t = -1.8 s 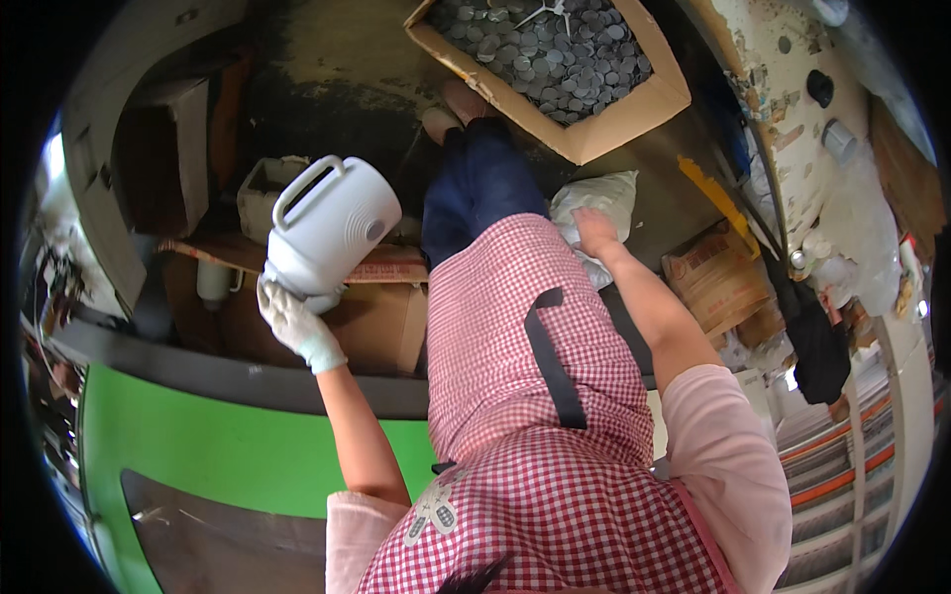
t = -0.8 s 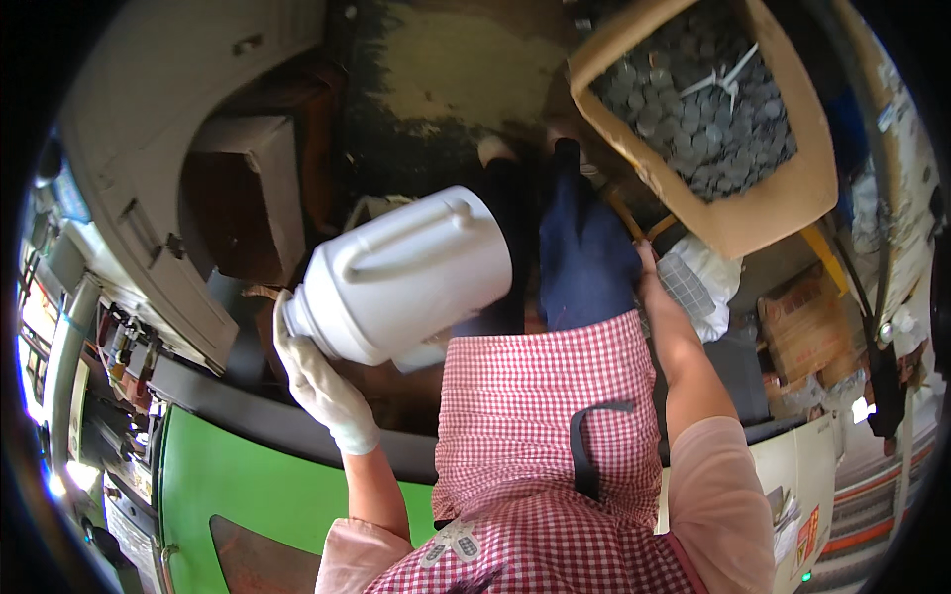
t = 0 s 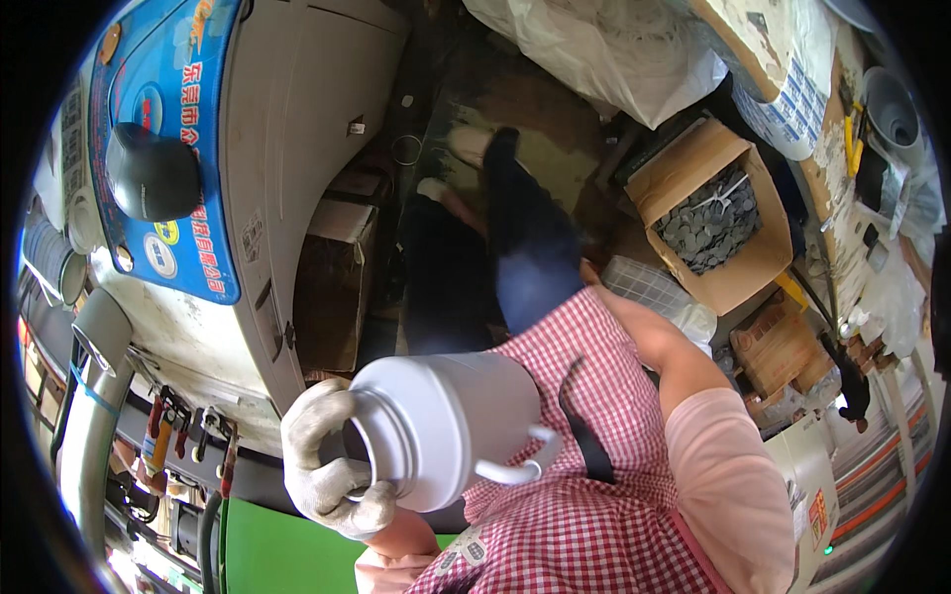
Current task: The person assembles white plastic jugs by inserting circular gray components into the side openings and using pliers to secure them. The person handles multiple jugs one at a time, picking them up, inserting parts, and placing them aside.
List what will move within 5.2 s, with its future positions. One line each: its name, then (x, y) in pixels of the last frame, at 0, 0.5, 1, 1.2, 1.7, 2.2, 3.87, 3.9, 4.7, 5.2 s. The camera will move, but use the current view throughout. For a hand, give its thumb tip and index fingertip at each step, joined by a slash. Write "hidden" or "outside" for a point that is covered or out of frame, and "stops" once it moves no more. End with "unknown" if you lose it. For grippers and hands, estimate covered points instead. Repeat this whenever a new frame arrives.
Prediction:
white plastic jug with gray disc: (449, 426) (459, 354) (501, 376) (529, 401) (484, 475) (416, 438) (442, 446) (443, 419) (471, 298) (451, 296)
yellow-handled knife: (850, 141) (850, 141) (850, 141) (850, 141) (850, 141) (850, 141) (850, 141) (850, 141) (850, 141) (835, 77)
left hand: (400, 482)/(367, 475) (429, 398)/(404, 389) (425, 377)/(438, 355) (492, 402)/(492, 382) (487, 525)/(401, 524) (427, 433)/(365, 485) (451, 450)/(399, 488) (428, 454)/(392, 470) (464, 358)/(451, 323) (442, 363)/(422, 337)
right hand: (586, 279)/(589, 275) (532, 229)/(527, 225) (544, 186)/(528, 182) (614, 255)/(599, 234) (681, 175)/(676, 163) (673, 26)/(667, 13) (445, 433)/(444, 398) (447, 432)/(442, 393) (689, 209)/(688, 180) (848, 60)/(854, 60)

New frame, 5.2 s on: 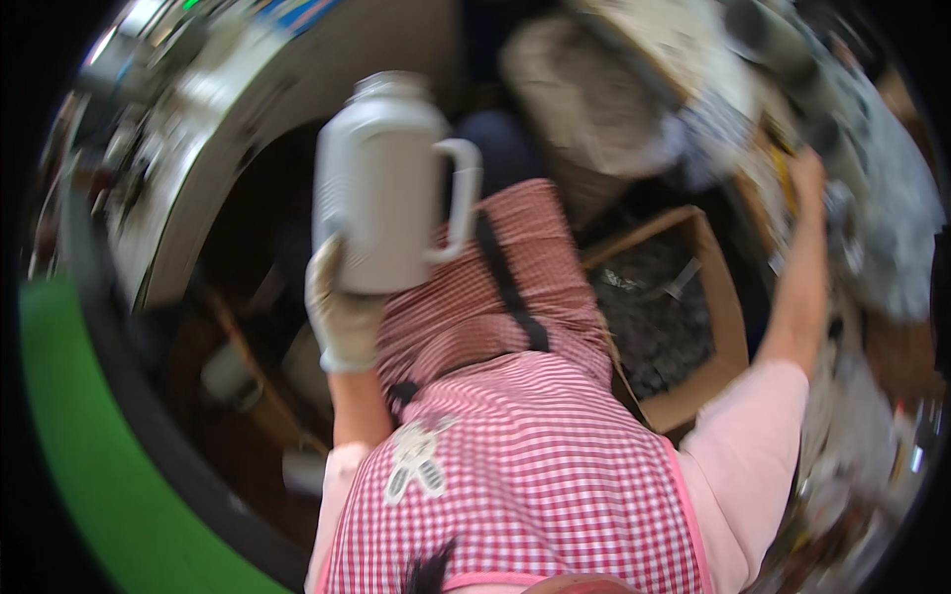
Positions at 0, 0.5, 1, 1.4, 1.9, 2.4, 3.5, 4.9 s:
white plastic jug with gray disc: (383, 190) (372, 185) (381, 194) (410, 204) (429, 191) (391, 215) (382, 214) (127, 218)
yellow-handled knife: (785, 175) (386, 223) (454, 199) (514, 182) (474, 136) hidden hidden hidden
left hand: (332, 252)/(333, 229) (345, 244)/(361, 220) (361, 251)/(376, 230) (374, 254)/(373, 229) (363, 246)/(366, 224) (368, 250)/(384, 230) (399, 229)/(410, 226) (155, 277)/(137, 258)
right hand: (792, 148)/(799, 152) (416, 242)/(387, 200) (419, 259)/(384, 223) (509, 115)/(505, 93) (452, 150)/(468, 86) (419, 244)/(383, 223) (453, 243)/(399, 208) outside

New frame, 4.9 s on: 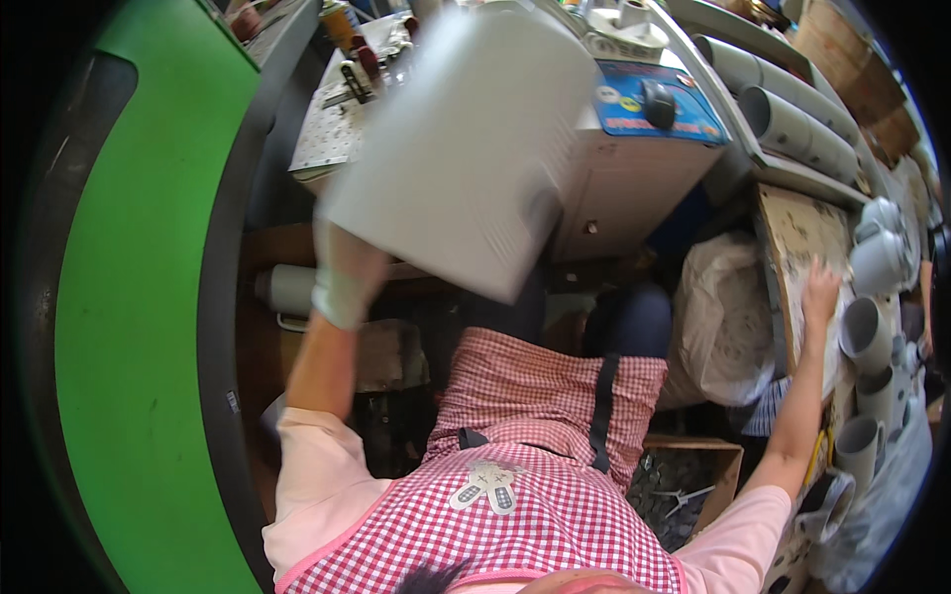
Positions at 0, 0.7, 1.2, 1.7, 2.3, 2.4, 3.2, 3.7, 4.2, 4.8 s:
white plastic jug with gray disc: (464, 148) (356, 34) (386, 66) (386, 66) (386, 66) (386, 66) (386, 66) hidden hidden hidden
white plastic jug: (290, 290) (290, 290) (290, 290) (290, 290) (290, 290) (290, 290) (593, 348) (694, 410) outside hidden
left hand: (384, 192)/(383, 160) (309, 31)/(308, 34) (296, 51)/(293, 46) (400, 337)/(400, 325) (295, 329)/(297, 338) (298, 326)/(298, 337) (517, 337)/(558, 313) (684, 349)/(691, 340) (550, 240)/(545, 232) (566, 228)/(560, 225)
right hand: (811, 264)/(819, 260) (715, 292)/(715, 279) (645, 350)/(670, 328) (671, 387)/(680, 396) (676, 380)/(689, 394) (675, 382)/(687, 395) (567, 461)/(646, 381) (678, 467)/(711, 459) outside outside

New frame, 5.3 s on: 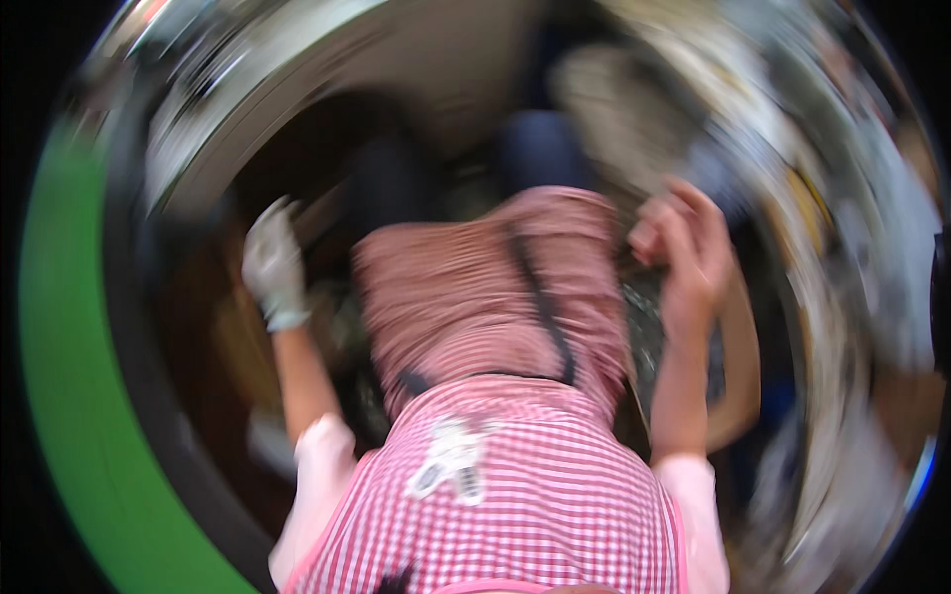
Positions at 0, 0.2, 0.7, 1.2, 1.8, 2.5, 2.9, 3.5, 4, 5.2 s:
white plastic jug: (270, 441) (270, 441) (308, 455) (282, 227) (460, 222) (463, 245) (460, 246) (504, 206) (326, 211) (254, 163)
yellow-handled knife: (738, 82) (738, 82) (738, 82) (738, 82) (738, 82) (738, 82) (738, 82) (628, 104) (403, 202) (685, 48)
left hand: (285, 225)/(287, 211) (290, 384)/(282, 379) (289, 435)/(265, 430) (327, 328)/(307, 312) (469, 304)/(474, 271) (473, 274)/(500, 262) (413, 249)/(405, 218) (459, 223)/(458, 202) (374, 285)/(351, 250) (305, 197)/(260, 188)
right hand: (672, 214)/(669, 185) (502, 219)/(491, 193) (432, 266)/(417, 257) (451, 170)/(409, 189) (547, 166)/(526, 158) (510, 165)/(491, 183) (472, 204)/(478, 181) (729, 81)/(729, 73) (445, 207)/(435, 184) (687, 67)/(684, 71)

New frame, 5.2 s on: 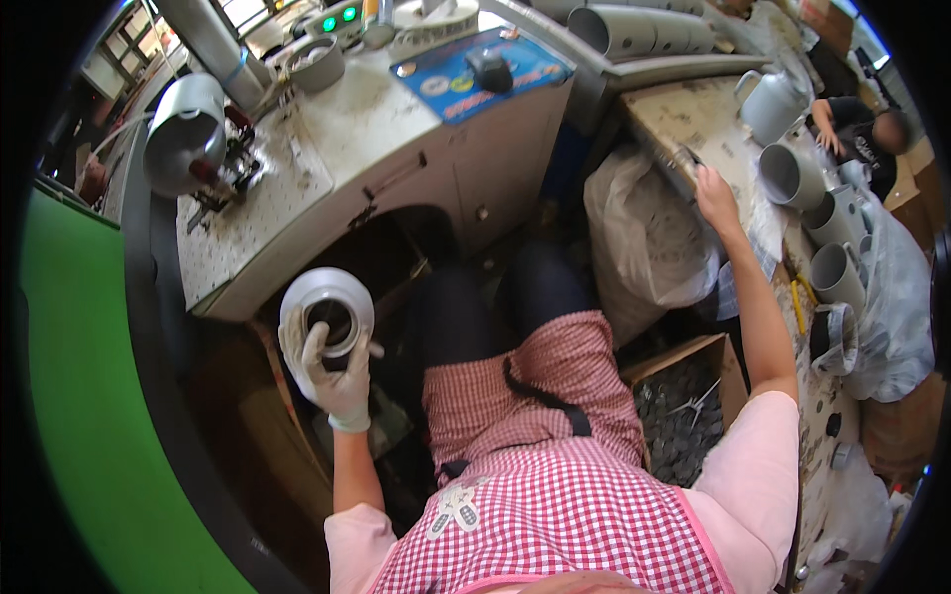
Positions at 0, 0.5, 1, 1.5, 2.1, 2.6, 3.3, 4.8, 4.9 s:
white plastic jug: (327, 315) (306, 335) (324, 378) (367, 394) (361, 398) (367, 407) (406, 387) (410, 354) (409, 354)
yellow-handled knife: (692, 163) (742, 190) stops
left hand: (361, 328)/(323, 326) (342, 361)/(316, 371) (295, 414)/(291, 415) (323, 400)/(323, 399) (314, 401)/(318, 405) (293, 423)/(299, 410) (359, 394)/(340, 377) (471, 387)/(412, 334) (470, 388)/(413, 335)
right hand: (692, 178)/(688, 179) (512, 75)/(504, 71) (274, 123)/(301, 106) (695, 285)/(681, 291) (673, 282)/(663, 288) (686, 367)/(686, 368) (680, 361)/(681, 359) (462, 381)/(446, 376) (465, 379)/(452, 377)

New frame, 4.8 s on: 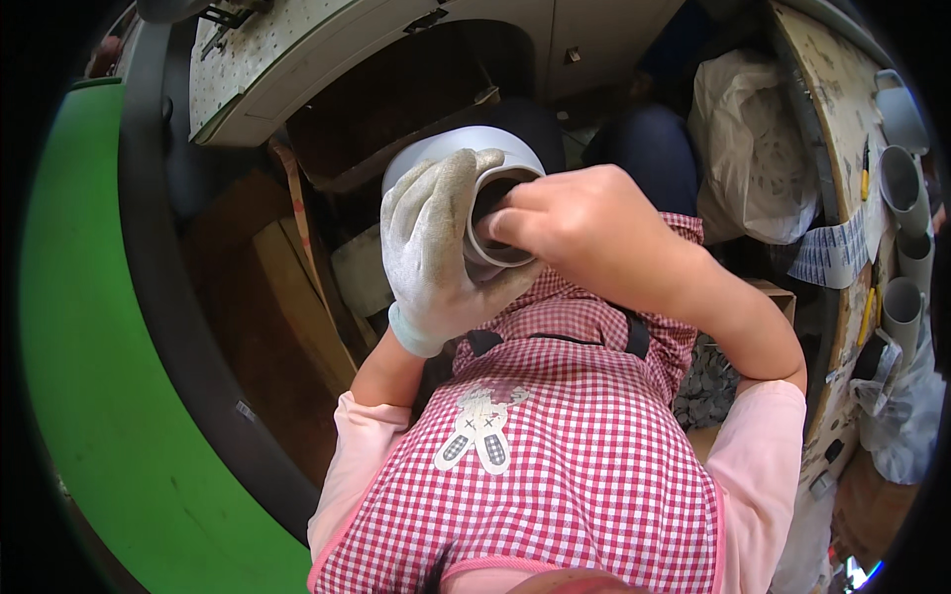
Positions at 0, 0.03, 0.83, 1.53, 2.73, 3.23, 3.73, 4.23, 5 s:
white plastic jug with gray disc: (171, 7) (171, 7) (171, 7) (171, 7) (171, 7) hidden hidden hidden outside
white plastic jug: (464, 190) (463, 190) (544, 178) (600, 193) (618, 193) (602, 203) (617, 194) (618, 199) (612, 212)
left hand: (534, 250)/(476, 161) (533, 251)/(476, 163) (400, 178)/(396, 171) (529, 232)/(566, 194) (556, 233)/(585, 198) (551, 233)/(581, 196) (547, 233)/(579, 193) (545, 229)/(575, 197) (541, 232)/(568, 215)
right hand: (526, 241)/(508, 229) (531, 239)/(515, 232) (666, 103)/(643, 107) outside outside unknown

